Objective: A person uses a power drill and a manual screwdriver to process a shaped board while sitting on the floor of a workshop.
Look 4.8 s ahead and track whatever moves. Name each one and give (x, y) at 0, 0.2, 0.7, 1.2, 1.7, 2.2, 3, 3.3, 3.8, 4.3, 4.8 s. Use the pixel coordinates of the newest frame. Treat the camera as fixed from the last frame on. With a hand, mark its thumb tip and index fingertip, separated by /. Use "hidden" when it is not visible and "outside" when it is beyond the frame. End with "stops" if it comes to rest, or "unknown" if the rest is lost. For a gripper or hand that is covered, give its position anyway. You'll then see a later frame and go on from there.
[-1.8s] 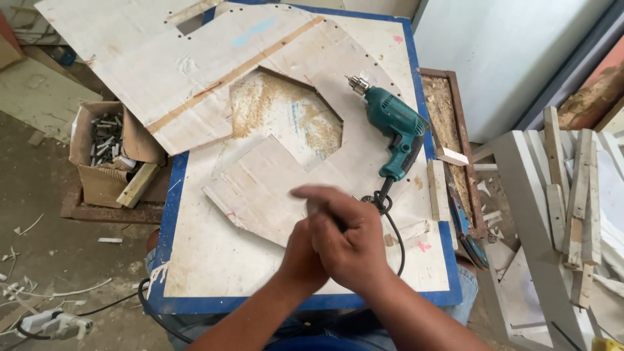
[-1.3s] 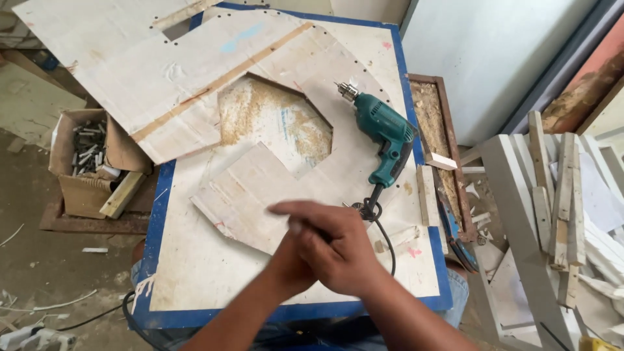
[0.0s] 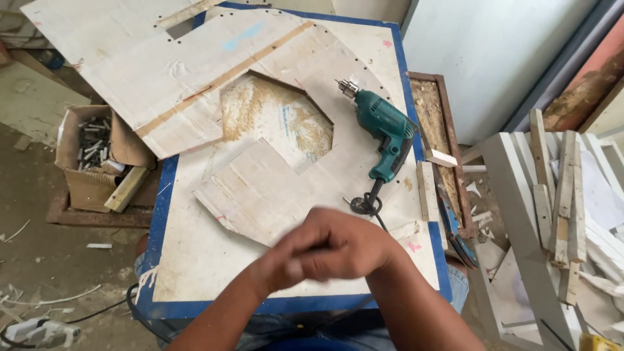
left hand: (295, 246)/(303, 237) (294, 244)/(302, 237) (296, 250)/(301, 245) (296, 244)/(298, 241) (293, 239)/(292, 238) (345, 279)/(337, 279) (337, 224)/(329, 236) (339, 215)/(333, 223) (296, 207)/(289, 210) (298, 213)/(292, 213) (296, 216)/(291, 212)
right hand: (290, 269)/(271, 275) (313, 175)/(289, 167) (319, 180)/(291, 161) (322, 190)/(298, 169) (328, 186)/(300, 168) (328, 195)/(305, 169) (309, 268)/(284, 280) (312, 208)/(285, 190) (305, 205)/(278, 192) (300, 195)/(280, 185) (305, 237)/(269, 221)

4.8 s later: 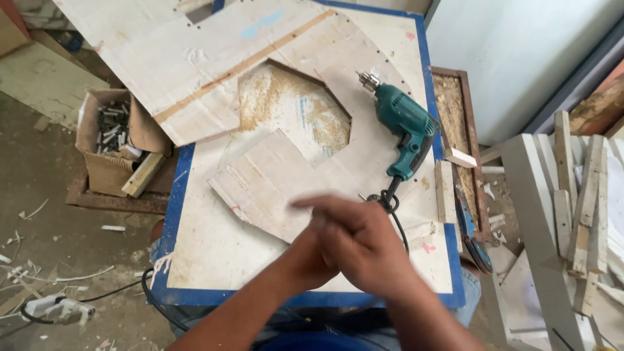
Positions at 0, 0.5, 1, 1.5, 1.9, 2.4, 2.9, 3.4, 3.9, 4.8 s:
left hand: (310, 209)/(306, 205) (308, 215)/(305, 209) (306, 228)/(305, 219) (308, 236)/(309, 226) (315, 235)/(318, 223) (310, 234)/(315, 221) (310, 240)/(318, 226) (349, 259)/(363, 236) (354, 268)/(375, 244) (342, 222)/(337, 227)
right hand: (326, 228)/(291, 211) (333, 216)/(304, 203) (318, 215)/(287, 206) (316, 224)/(295, 232) (335, 188)/(308, 171) (327, 185)/(300, 171) (322, 189)/(293, 179) (307, 200)/(274, 188) (305, 249)/(291, 256) (322, 201)/(291, 188)

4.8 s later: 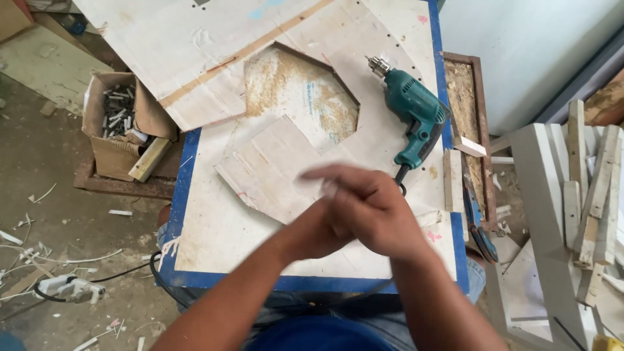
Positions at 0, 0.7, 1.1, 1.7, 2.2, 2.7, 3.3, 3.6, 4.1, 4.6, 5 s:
left hand: (351, 212)/(346, 217) (305, 195)/(305, 194) (305, 209)/(306, 204) (309, 222)/(315, 214) (354, 259)/(367, 244) (360, 206)/(349, 212) (371, 221)/(354, 233) (364, 226)/(357, 230) (363, 211)/(356, 215) (349, 206)/(345, 204) (351, 222)/(354, 213)
right hand: (334, 191)/(303, 176) (335, 203)/(312, 218) (327, 259)/(302, 255) (332, 184)/(303, 174) (346, 168)/(321, 146) (371, 153)/(348, 129) (362, 175)/(342, 159) (363, 173)/(347, 149) (351, 156)/(330, 136) (328, 170)/(306, 161) (319, 264)/(299, 266)

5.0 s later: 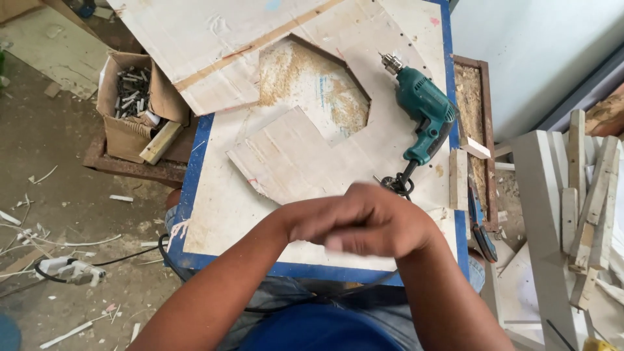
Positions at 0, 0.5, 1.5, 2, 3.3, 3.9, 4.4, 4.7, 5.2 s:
left hand: (357, 216)/(360, 207) (362, 239)/(377, 223) (356, 210)/(349, 221) (355, 207)/(348, 217) (379, 214)/(367, 214) (369, 220)/(383, 212) (388, 238)/(377, 211) (372, 225)/(366, 218) (356, 235)/(368, 220)
right hand: (332, 249)/(313, 250) (332, 239)/(307, 234) (337, 245)/(310, 240) (324, 254)/(298, 251) (336, 187)/(308, 177) (364, 168)/(343, 154) (358, 247)/(319, 248) (336, 209)/(313, 215) (345, 236)/(315, 235)

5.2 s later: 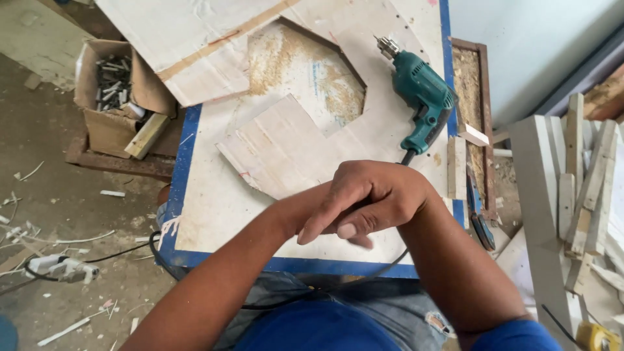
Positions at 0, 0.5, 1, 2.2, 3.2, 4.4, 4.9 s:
green-handled screwdriver: hidden hidden hidden hidden hidden (380, 210) (417, 198)
left hand: (354, 227)/(367, 211) (360, 211)/(366, 201) (368, 216)/(366, 213) (369, 208)/(370, 203) (379, 217)/(391, 199) (373, 244)/(393, 231) (349, 202)/(358, 180)
right hand: (342, 234)/(310, 235) (332, 186)/(304, 171) (339, 233)/(307, 239) (328, 193)/(294, 173) (342, 205)/(319, 191) (357, 228)/(335, 224) (330, 200)/(312, 199)

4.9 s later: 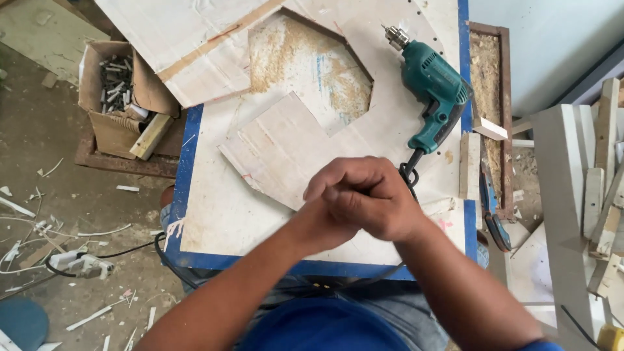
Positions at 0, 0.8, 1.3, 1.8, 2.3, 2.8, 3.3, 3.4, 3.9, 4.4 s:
green-handled screwdriver: (437, 205) (510, 205) (402, 236) (520, 212) (518, 187) (508, 174) (507, 180) (510, 181) (518, 183) (518, 183)
short pale wooden batten: (470, 166) (470, 166) (470, 166) (470, 166) (470, 166) (470, 166) (470, 166) (470, 166) (471, 161) (414, 198)
left hand: (355, 202)/(365, 180) (331, 220)/(338, 211) (325, 220)/(338, 213) (321, 218)/(337, 213) (301, 216)/(307, 199) (250, 211)/(248, 189) (249, 213)/(245, 191) (251, 213)/(247, 191) (270, 217)/(267, 195) (335, 225)/(333, 203)
right hand: (333, 201)/(314, 201) (548, 209)/(551, 188) (399, 253)/(403, 235) (482, 220)/(502, 202) (500, 200)/(514, 191) (499, 191)/(508, 180) (505, 195)/(513, 187) (507, 196)/(516, 187) (456, 186)/(476, 175) (415, 235)/(416, 208)

